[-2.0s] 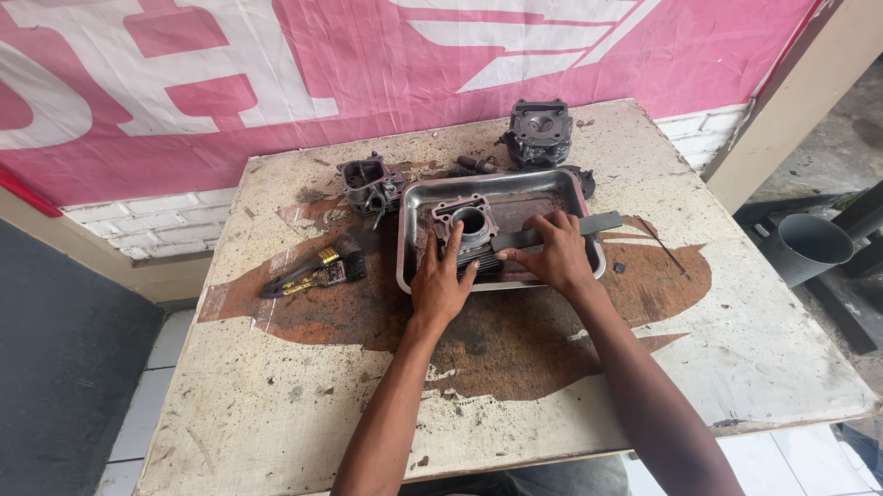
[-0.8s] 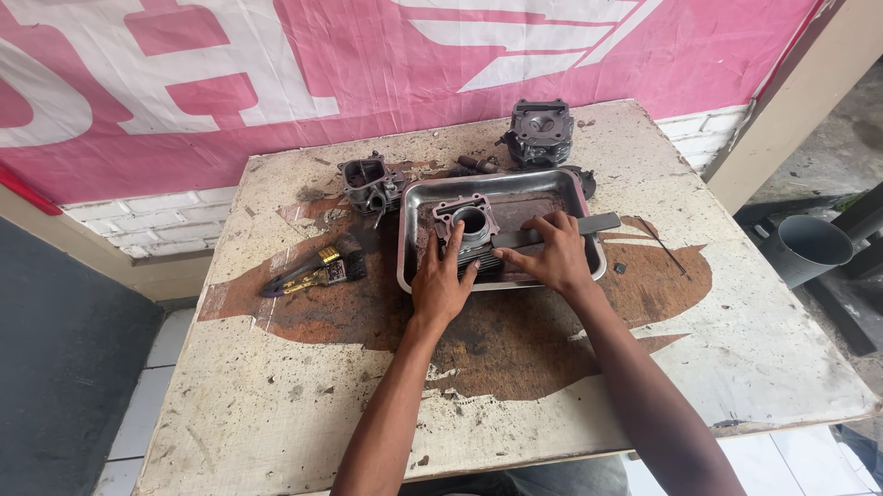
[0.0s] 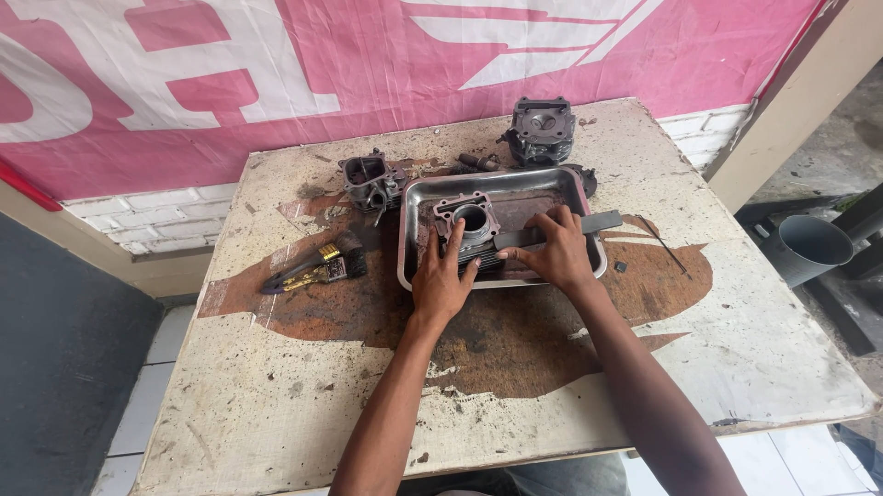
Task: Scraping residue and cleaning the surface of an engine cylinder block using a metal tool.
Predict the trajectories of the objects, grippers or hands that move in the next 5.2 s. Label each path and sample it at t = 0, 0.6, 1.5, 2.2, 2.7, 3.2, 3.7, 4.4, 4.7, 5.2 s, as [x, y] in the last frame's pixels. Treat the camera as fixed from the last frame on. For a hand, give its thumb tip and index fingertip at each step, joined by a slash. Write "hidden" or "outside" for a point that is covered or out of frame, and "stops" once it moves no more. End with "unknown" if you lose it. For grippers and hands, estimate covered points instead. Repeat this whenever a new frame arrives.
right hand: [502, 256]/[527, 230] [499, 256]/[523, 232] [498, 262]/[523, 235] [504, 259]/[520, 231] [503, 258]/[519, 229] [500, 258]/[517, 228] [502, 255]/[522, 227] [492, 266]/[508, 229] [502, 259]/[521, 226] [496, 260]/[518, 233]

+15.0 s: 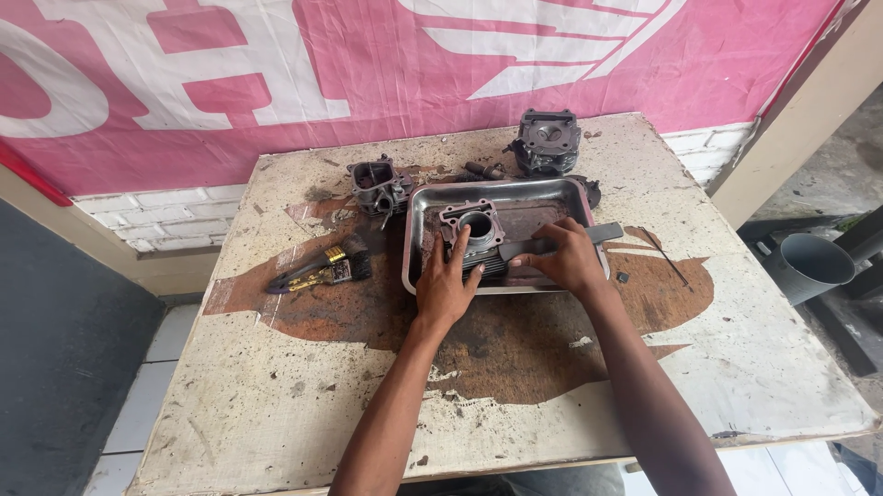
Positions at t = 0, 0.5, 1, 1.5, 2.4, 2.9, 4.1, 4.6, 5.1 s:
flat gray metal scraper: [560, 241] [558, 243] [555, 241] [553, 242] [555, 237] [553, 235] [569, 226] stops
right hand: [513, 264]/[533, 237] [511, 264]/[529, 237] [507, 265]/[525, 238] [511, 261]/[526, 240] [514, 249]/[526, 218] [514, 244]/[522, 222] [513, 250]/[527, 230] [515, 251]/[530, 231] [506, 258]/[520, 233]

